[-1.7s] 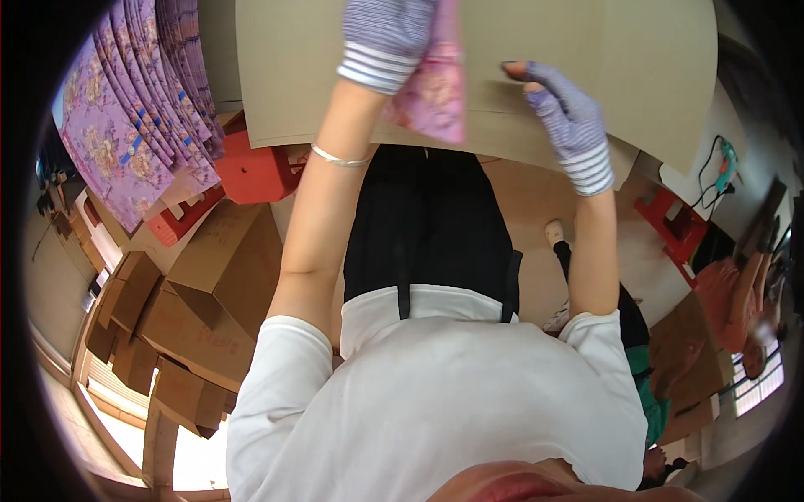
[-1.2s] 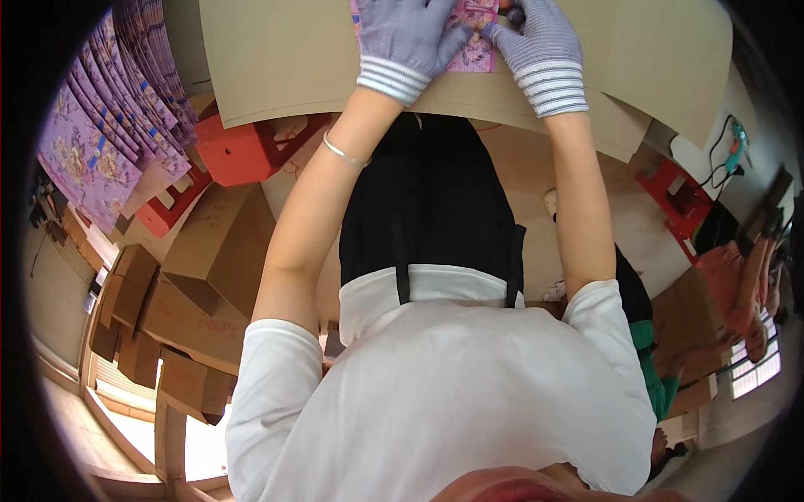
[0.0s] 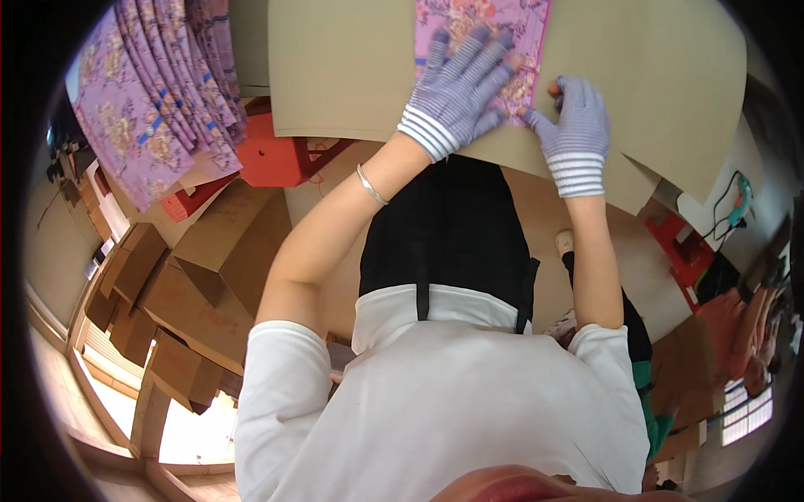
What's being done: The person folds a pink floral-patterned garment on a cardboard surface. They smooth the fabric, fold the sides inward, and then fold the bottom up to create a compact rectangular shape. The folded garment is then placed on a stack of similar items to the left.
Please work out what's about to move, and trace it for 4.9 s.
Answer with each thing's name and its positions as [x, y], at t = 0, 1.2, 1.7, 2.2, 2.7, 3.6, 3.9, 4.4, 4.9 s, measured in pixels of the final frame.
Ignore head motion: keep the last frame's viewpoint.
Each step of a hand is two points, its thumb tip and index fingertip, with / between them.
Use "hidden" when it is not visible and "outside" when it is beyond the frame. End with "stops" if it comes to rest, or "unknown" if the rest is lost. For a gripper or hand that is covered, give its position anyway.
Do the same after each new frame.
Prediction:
pink floral paper garment with cardboard backing: [521, 31] outside outside [512, 6] [520, 4] outside outside outside outside
right hand: [526, 114]/[552, 91] [526, 122]/[548, 103] [520, 103]/[538, 90] [606, 112]/[620, 97] unknown

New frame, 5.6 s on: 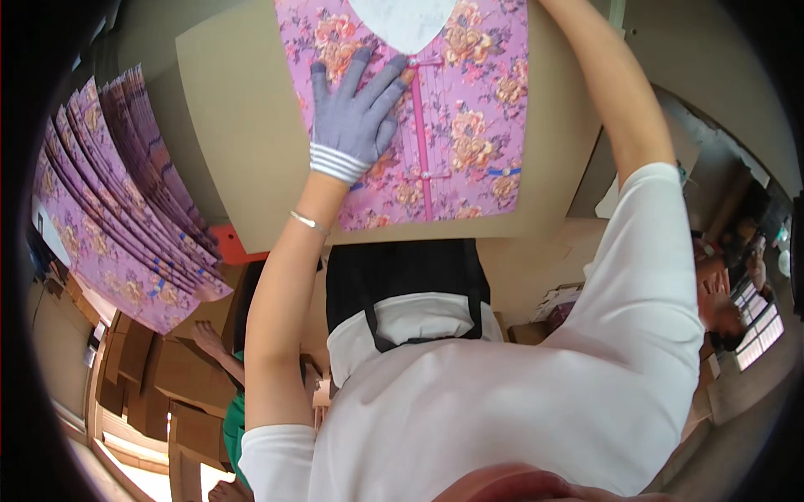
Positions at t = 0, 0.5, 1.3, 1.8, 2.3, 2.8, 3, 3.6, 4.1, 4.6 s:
pink floral paper garment with cardboard backing: [421, 100] [427, 130] [109, 293] [111, 230] [96, 250] stops
pink floral paper garment with cardboard backing: [245, 138] [245, 138] [245, 138] [245, 138] [402, 71] [390, 110] [448, 131] [387, 128] [354, 166] [390, 188]
left hand: [385, 110]/[409, 74] [385, 99]/[401, 58] [120, 268]/[99, 268] [132, 165]/[108, 167] [197, 173]/[166, 150] [288, 141]/[250, 121] [199, 155]/[182, 145] [378, 156]/[367, 119] [198, 237]/[178, 200] [254, 231]/[210, 187]
right hand: outside [456, 229]/[452, 201] [205, 231]/[218, 228] [317, 157]/[312, 152] [559, 134]/[593, 124] [613, 237]/[629, 222] [654, 244]/[658, 227] [405, 173]/[422, 120] [607, 190]/[596, 149] [522, 209]/[547, 174]

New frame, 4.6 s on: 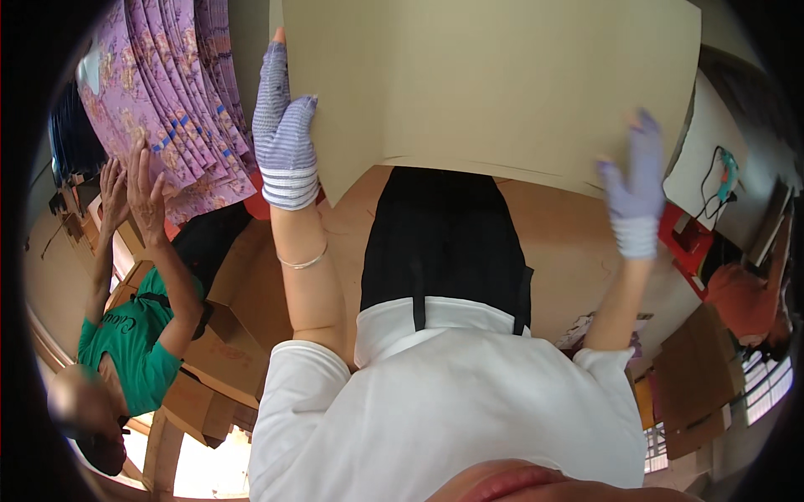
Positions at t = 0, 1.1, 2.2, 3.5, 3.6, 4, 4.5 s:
pink floral paper garment with cardboard backing: [477, 82] [489, 82] [480, 42] [471, 81] [468, 82] [507, 96] [498, 95]
left hand: [310, 95]/[279, 39] [293, 65]/[271, 24] outside [292, 25]/outside [300, 18]/outside [513, 32]/outside [471, 106]/[469, 52]
right hand: [602, 158]/[628, 119] [703, 123]/[701, 98] [599, 14]/outside [623, 89]/[627, 55] [590, 98]/[589, 66] [520, 98]/[518, 86] [516, 92]/[521, 79]

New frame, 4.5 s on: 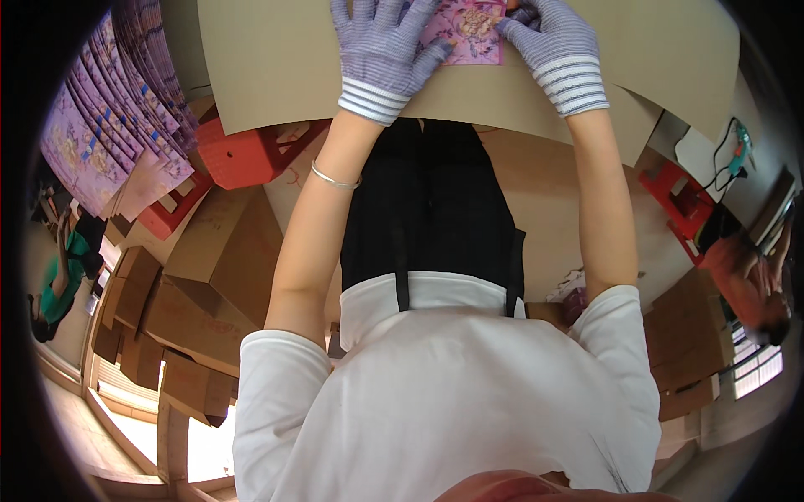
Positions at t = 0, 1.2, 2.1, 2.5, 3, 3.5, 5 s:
pink floral paper garment with cardboard backing: [484, 28] [484, 27] outside outside outside outside [487, 2]
left hand: [448, 41]/outside [449, 44]/outside outside unknown
right hand: [506, 25]/[513, 11] [508, 26]/[517, 11] [497, 63]/[524, 24] [496, 69]/[522, 31] [498, 56]/[521, 18] [497, 47]/[524, 13] unknown

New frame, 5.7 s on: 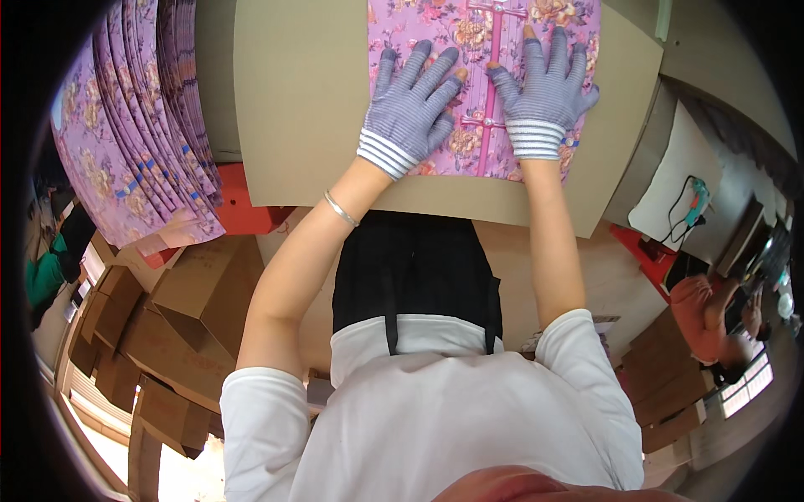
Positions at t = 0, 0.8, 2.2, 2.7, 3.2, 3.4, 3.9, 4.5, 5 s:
pink floral paper garment with cardboard backing: [487, 75] [487, 89] [487, 93] [482, 92] [485, 85] [480, 81] [478, 88] [471, 81] [481, 72]
left hand: [445, 110]/[462, 73] [449, 111]/[469, 75] [446, 129]/[467, 104] [447, 135]/[467, 112] [446, 141]/[458, 131] [440, 146]/[453, 134] [439, 139]/[452, 124] [425, 169]/[450, 153] [425, 179]/[440, 164]
right hand: [488, 68]/[529, 36] [497, 76]/[525, 47] [496, 81]/[522, 51] [489, 88]/[518, 56] [517, 157]/[509, 117] [520, 42]/outside [505, 135]/[494, 99] [497, 120]/[490, 76] outside

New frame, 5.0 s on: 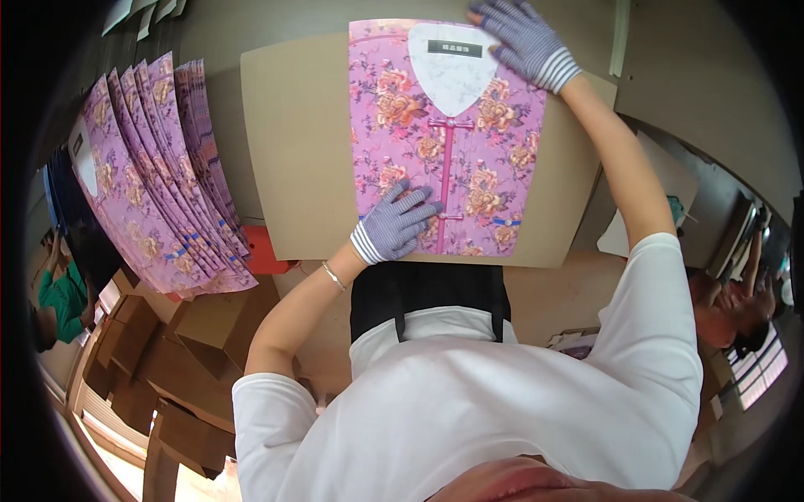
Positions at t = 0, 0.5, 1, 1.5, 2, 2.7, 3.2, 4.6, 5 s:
pink floral paper garment with cardboard backing: [446, 144] [449, 162] [453, 165] [184, 252] [151, 194] [191, 234] [189, 230] [131, 248] [131, 248]
plain tan cardboard sheet: [299, 151] [299, 151] [299, 151] [299, 151] [299, 151] [299, 151] [411, 169] [442, 158] [444, 162]
left hand: [411, 234]/[422, 221] [409, 228]/[426, 216] [361, 191]/[356, 174] [179, 284]/[156, 276] [140, 252]/[123, 243] [194, 174]/[159, 171] [198, 163]/[164, 148] [368, 202]/[348, 171] [226, 174]/[224, 166]
right hand: [497, 50]/[479, 14] [495, 53]/[499, 17] [528, 218]/[535, 201] [308, 253]/[299, 232] [556, 183]/[568, 171] [564, 186]/[588, 177] [567, 187]/[589, 177] [605, 255]/[616, 249] [634, 235]/[635, 230]

